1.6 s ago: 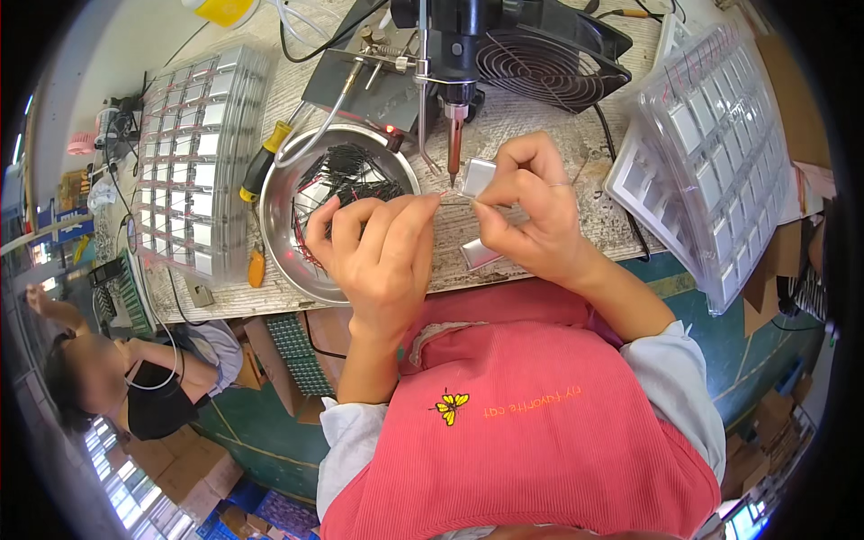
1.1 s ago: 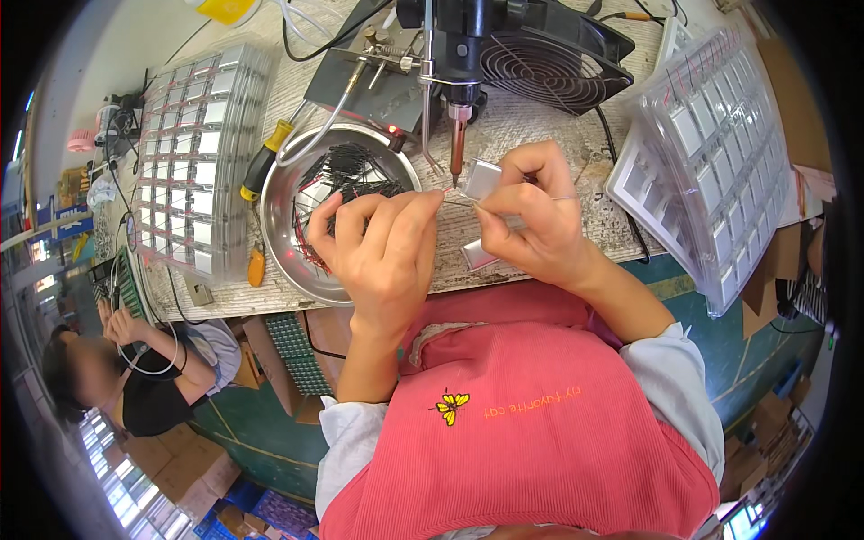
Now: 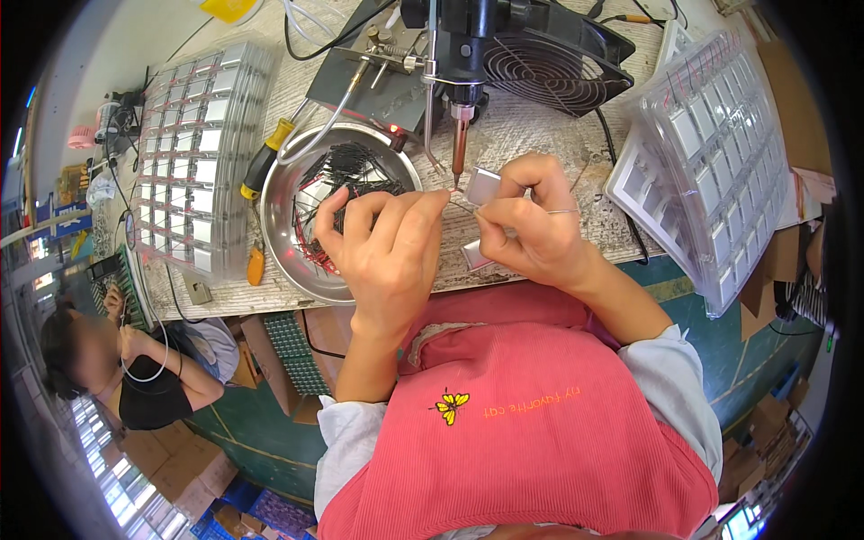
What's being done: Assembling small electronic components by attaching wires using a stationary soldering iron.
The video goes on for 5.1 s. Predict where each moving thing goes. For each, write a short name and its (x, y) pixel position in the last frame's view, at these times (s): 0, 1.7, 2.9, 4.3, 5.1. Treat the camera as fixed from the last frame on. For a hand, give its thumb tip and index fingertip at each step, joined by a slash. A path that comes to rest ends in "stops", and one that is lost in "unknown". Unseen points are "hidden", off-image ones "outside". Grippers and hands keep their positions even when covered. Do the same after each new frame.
silver pouch battery: (482, 188) (483, 177) (483, 184) (504, 194) (486, 180)
thin solder wire: (527, 213) (523, 204) (523, 208) (542, 209) (521, 196)
short black lead wire: (452, 192) (449, 191) (453, 194) (468, 203) (445, 192)
left hand: (431, 210)/(441, 193) (429, 209)/(436, 193) (433, 212)/(441, 196) (419, 242)/(420, 232) (420, 214)/(418, 202)
right hand: (482, 216)/(491, 214) (476, 207)/(484, 198) (477, 215)/(485, 204) (494, 221)/(503, 211) (476, 205)/(482, 197)

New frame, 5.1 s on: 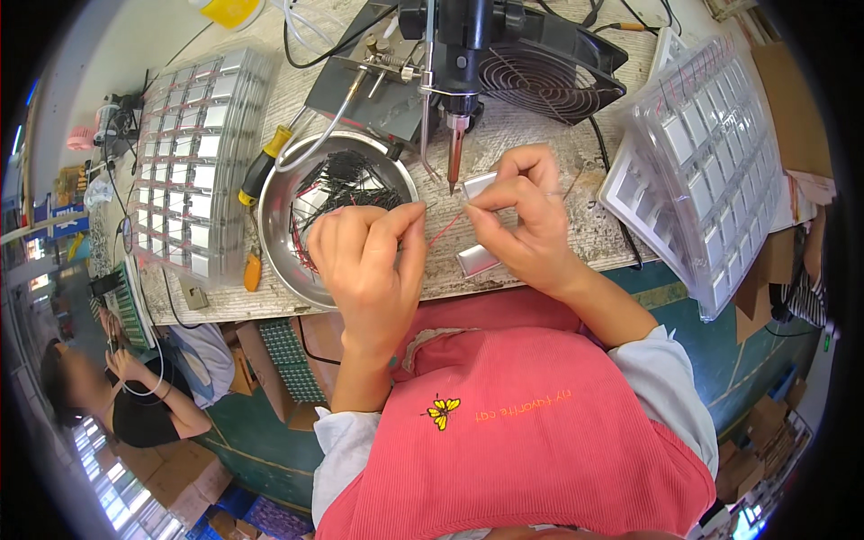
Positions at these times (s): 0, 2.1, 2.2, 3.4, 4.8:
silver pouch battery: (481, 188) (483, 205) (485, 206) (763, 119) hidden
thin solder wire: (516, 204) (511, 225) (513, 228) hidden (594, 310)
left hand: (415, 222)/(414, 209) (424, 224)/(421, 211) (421, 227)/(418, 214) (374, 230)/(367, 222) (525, 328)/(536, 314)
right hand: (471, 213)/(477, 205) (483, 231)/(494, 220) (485, 235)/(497, 222) (752, 104)/(755, 103) (582, 322)/(596, 308)

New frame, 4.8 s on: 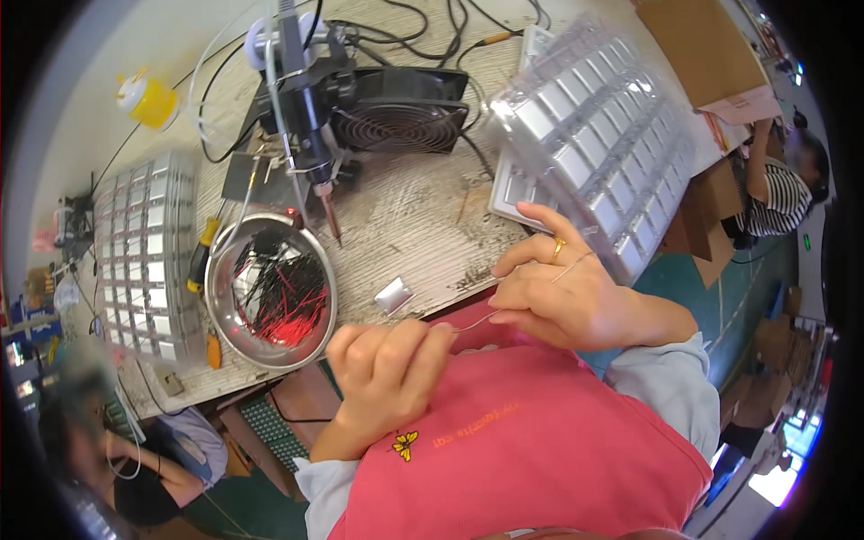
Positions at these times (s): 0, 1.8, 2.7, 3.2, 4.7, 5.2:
silver pouch battery: hidden hidden (414, 319) (415, 304) (419, 264) (405, 256)
thin solder wire: (502, 309) hidden (448, 342) (442, 322) (439, 273) (428, 267)
left hand: (443, 343)/(445, 327) (283, 332)/(263, 340) (397, 331)/(389, 328) (396, 321)/(400, 323) (287, 302)/(281, 302) (272, 305)/(266, 298)

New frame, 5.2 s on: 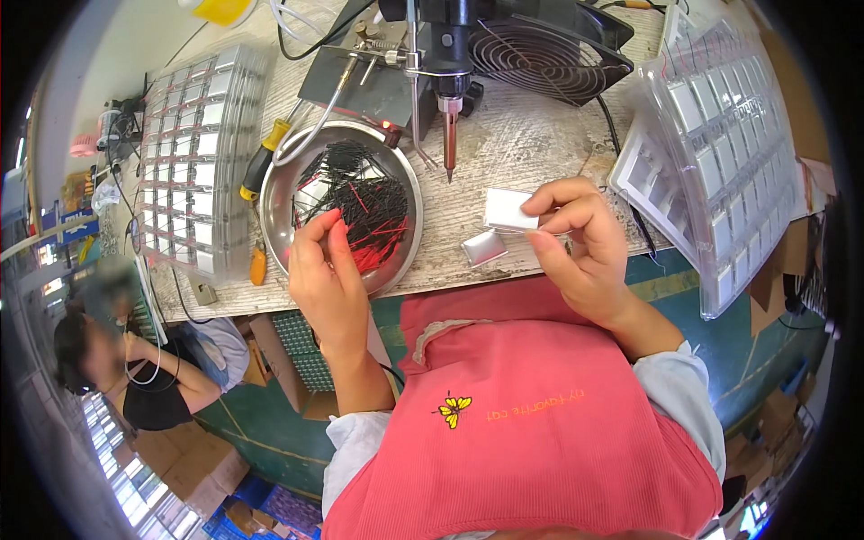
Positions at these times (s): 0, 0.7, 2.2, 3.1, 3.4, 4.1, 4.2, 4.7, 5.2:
silver pouch battery: (512, 209) (500, 194) (489, 178) (491, 184) (489, 182) (535, 186) (537, 190) (596, 179) (581, 204)
thin solder wire: (535, 229) (522, 215) (518, 201) (520, 207) (517, 205) hidden hidden hidden hidden
short red lead wire: (343, 212) (384, 199) (432, 188) (441, 189) (440, 185) (507, 214) (509, 216) (522, 214) (538, 210)
left hand: (338, 228)/(332, 219) (375, 213)/(373, 202) (397, 198)/(370, 202) (413, 197)/(389, 208) (411, 195)/(388, 207) (458, 227)/(445, 229) (460, 233)/(447, 236) (224, 361)/(204, 363) (275, 274)/(249, 257)
right hand: (533, 239)/(546, 231) (516, 222)/(534, 216) (501, 208)/(523, 203) (503, 215)/(523, 210) (500, 213)/(520, 207) (559, 205)/(569, 205) (564, 207)/(573, 207) (623, 196)/(634, 202) (606, 218)/(617, 222)

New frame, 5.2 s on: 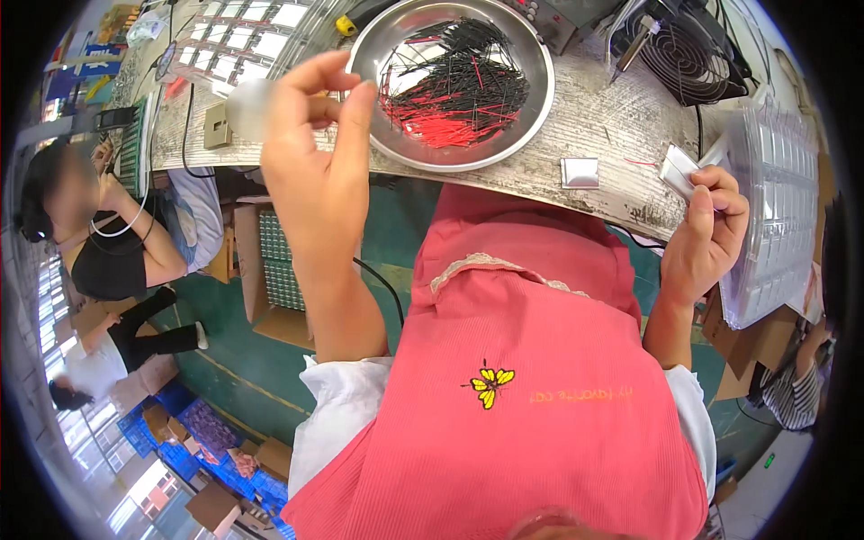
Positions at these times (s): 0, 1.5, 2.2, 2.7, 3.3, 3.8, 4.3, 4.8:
silver pouch battery: (680, 171) (620, 128) (613, 126) (618, 121) (621, 119) (616, 125) (617, 125) (697, 219)
thin solder wire: hidden (638, 146) (632, 138) (634, 130) (639, 133) (633, 142) (631, 143) (699, 250)
short red lead wire: (641, 162) (579, 126) (577, 123) (583, 117) (587, 117) (584, 123) (585, 123) (665, 194)
short black lead wire: hidden (492, 86) (582, 101) (585, 96) (588, 97) (585, 101) (584, 104) (676, 174)
left hand: (366, 91)/(343, 61) (476, 100)/(477, 90) (563, 111)/(567, 102) (567, 107)/(571, 99) (571, 107)/(571, 98) (568, 110)/(571, 101) (565, 115)/(566, 107) (454, 82)/(446, 76)
right hand: (697, 191)/(706, 198) (625, 153)/(647, 151) (623, 145)/(639, 142) (624, 136)/(643, 136) (624, 135)/(647, 135) (617, 145)/(639, 144) (612, 148)/(638, 144) (683, 253)/(711, 259)

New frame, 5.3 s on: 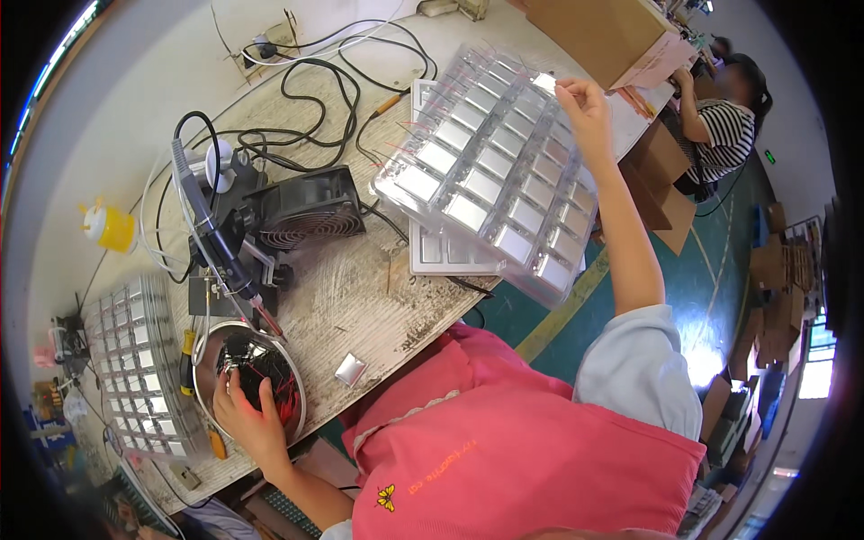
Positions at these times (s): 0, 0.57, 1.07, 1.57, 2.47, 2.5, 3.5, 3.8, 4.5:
silver pouch battery: (547, 84) (560, 100) hidden hidden hidden hidden hidden hidden hidden
silver pouch battery: hidden hidden hidden hidden (371, 349) (372, 349) (358, 341) (354, 338) hidden
thin solder wire: hidden hidden hidden hidden (393, 346) (393, 346) (374, 347) (371, 339) hidden
short red lead wire: hidden hidden hidden hidden hidden hidden (269, 368) (262, 368) (297, 358)
left hand: (263, 383)/(232, 371) (266, 382)/(235, 370) (253, 397)/(227, 388) (260, 395)/(239, 384) (260, 397)/(253, 397) (260, 398)/(253, 397) (264, 376)/(259, 373) (261, 380)/(256, 378) (296, 373)/(289, 370)
right hand: (559, 90)/(563, 91) (545, 95)/(551, 93) (524, 102)/(534, 99) (558, 96)/(562, 95) (394, 362)/(405, 345) (392, 355)/(401, 343) (377, 353)/(375, 342) (371, 346)/(374, 335) unknown

